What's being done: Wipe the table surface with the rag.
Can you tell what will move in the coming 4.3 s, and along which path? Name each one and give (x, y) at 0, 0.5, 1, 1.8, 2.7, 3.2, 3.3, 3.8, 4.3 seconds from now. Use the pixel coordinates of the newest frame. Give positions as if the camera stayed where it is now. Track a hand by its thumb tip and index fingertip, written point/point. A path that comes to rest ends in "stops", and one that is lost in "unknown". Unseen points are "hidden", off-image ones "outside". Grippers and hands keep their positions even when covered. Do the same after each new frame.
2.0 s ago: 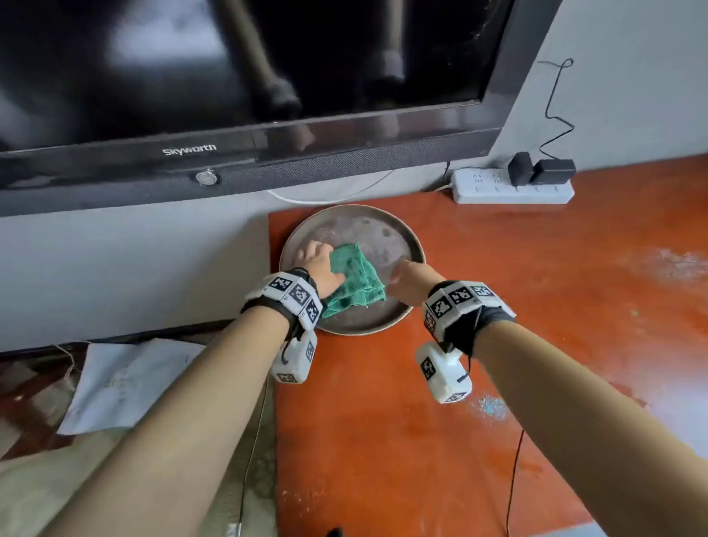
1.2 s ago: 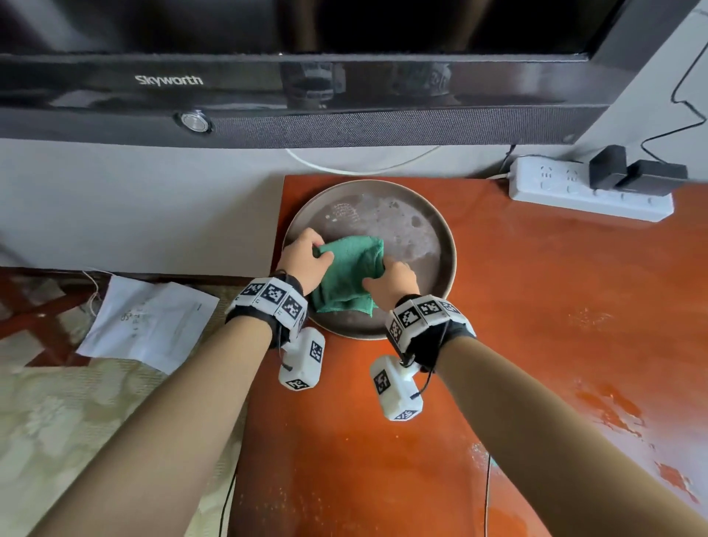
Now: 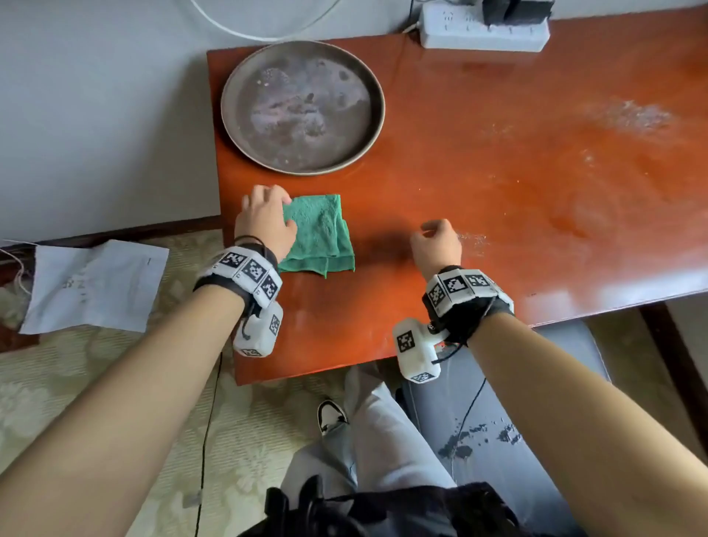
green rag: (313, 233) (302, 232) (281, 268) (271, 257) (271, 227) (339, 279) (344, 267) (387, 200) (355, 218)
left hand: (285, 218)/(285, 200) (311, 243)/(314, 211) (285, 281)/(300, 249) (275, 272)/(288, 236) (274, 241)/(289, 208) (360, 297)/(362, 267) (366, 284)/(368, 253) (403, 216)/(408, 189) (368, 236)/(376, 204)
right hand: (418, 233)/(422, 227) (481, 274)/(515, 260) (480, 277)/(512, 262) stops

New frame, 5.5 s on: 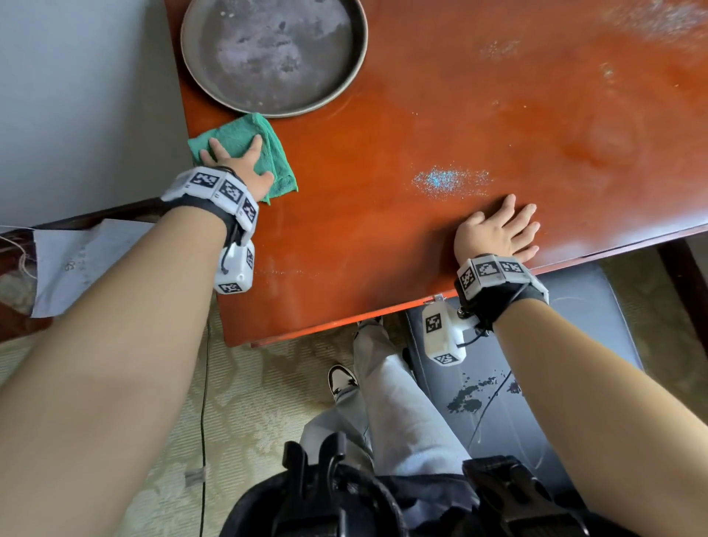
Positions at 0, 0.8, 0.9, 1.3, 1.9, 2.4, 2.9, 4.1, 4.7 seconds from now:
green rag: (244, 158) (328, 186) (313, 186) (307, 157) (331, 193) (336, 149) (351, 173) (234, 176) (241, 222)
left hand: (269, 174)/(258, 137) (326, 207)/(353, 173) (313, 205)/(335, 171) (332, 164)/(331, 140) (342, 220)/(360, 190) (362, 164)/(357, 129) (354, 204)/(378, 173) (266, 191)/(253, 159) (276, 248)/(262, 201)

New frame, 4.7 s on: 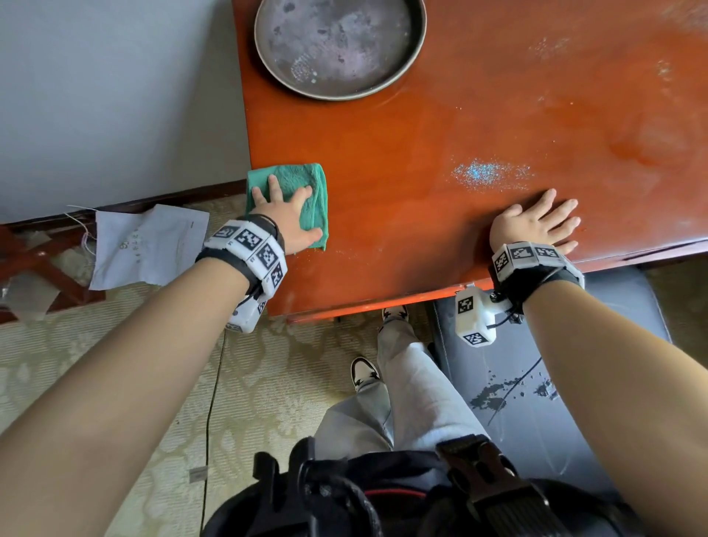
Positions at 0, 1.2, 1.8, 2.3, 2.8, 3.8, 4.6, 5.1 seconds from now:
green rag: (289, 204) (302, 248) (329, 249) (278, 274) (347, 263) (345, 259) (394, 241) (436, 256)
left hand: (318, 229)/(308, 186) (315, 284)/(330, 252) (346, 282)/(356, 257) (267, 308)/(287, 292) (357, 293)/(374, 269) (354, 290)/(377, 268) (396, 270)/(427, 258) (435, 275)/(468, 273)
right hand: (520, 211)/(555, 192) (520, 211)/(553, 192) (520, 211)/(552, 191) (520, 211)/(552, 192) (519, 211)/(551, 191) (517, 213)/(550, 192) (538, 209)/(553, 193) (577, 221)/(608, 197)

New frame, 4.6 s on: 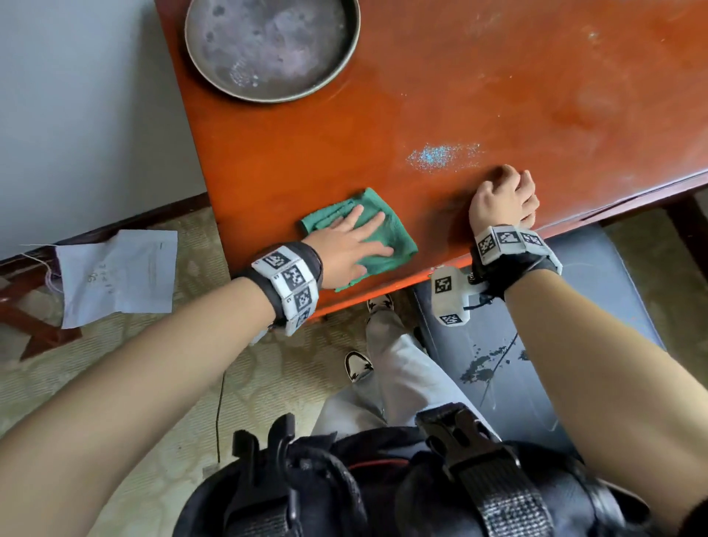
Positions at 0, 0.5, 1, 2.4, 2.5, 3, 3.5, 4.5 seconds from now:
green rag: (360, 236) (403, 244) (392, 214) (378, 176) (364, 179) (395, 233) (454, 214) (483, 206)
left hand: (365, 264)/(394, 247) (404, 263)/(436, 256) (390, 235)/(427, 221) (388, 199)/(409, 170) (377, 202)/(397, 171) (394, 261)/(434, 238) (453, 240)/(493, 220) (476, 233)/(522, 217)
right hand: (493, 185)/(505, 167) (531, 190)/(556, 163) (529, 190)/(555, 163) (525, 189)/(554, 163) (525, 188)/(554, 162) (524, 189)/(555, 161) (524, 189)/(553, 163) (578, 165)/(582, 150)

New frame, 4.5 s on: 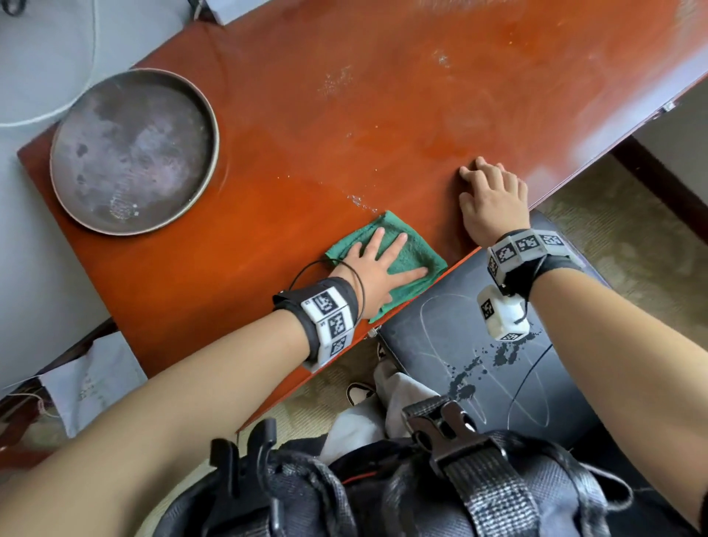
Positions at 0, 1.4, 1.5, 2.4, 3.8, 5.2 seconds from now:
green rag: (387, 262) (401, 256) (408, 248) (330, 250) (269, 216) (246, 303)
left hand: (389, 291)/(427, 262) (405, 289)/(439, 263) (416, 280)/(449, 252) (336, 276)/(366, 242) (289, 240)/(301, 200) (256, 330)/(279, 295)
right hand: (464, 195)/(467, 174) (463, 195)/(465, 168) (464, 195)/(465, 168) (456, 193)/(464, 164) (447, 159)/(458, 128) (453, 180)/(461, 152)

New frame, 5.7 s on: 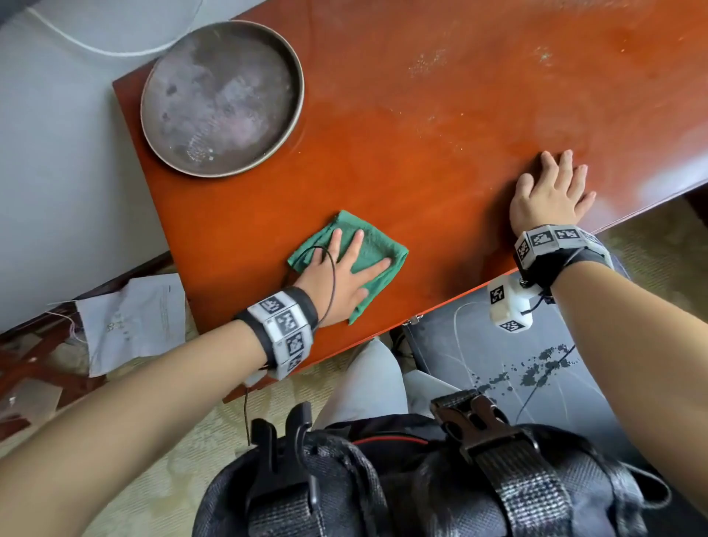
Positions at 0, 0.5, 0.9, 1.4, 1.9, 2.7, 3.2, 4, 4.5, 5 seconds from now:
green rag: (348, 261) (377, 219) (294, 226) (316, 163) (380, 185) (392, 216) (449, 144) (420, 194) (423, 220) (512, 226)
left hand: (364, 287)/(388, 254) (389, 236)/(408, 208) (305, 240)/(324, 209) (348, 176)/(345, 140) (389, 211)/(413, 184) (405, 254)/(431, 222) (476, 175)/(487, 141) (422, 232)/(456, 203) (426, 261)/(459, 234) (527, 277)/(554, 240)
right hand: (531, 179)/(545, 155) (539, 174)/(545, 159) (538, 173)/(547, 165) (527, 176)/(545, 162) (525, 179)/(543, 160) (532, 181)/(544, 158) (580, 149)/(590, 124) (576, 159)/(586, 136) (580, 159)/(582, 136) (624, 182)/(618, 153)

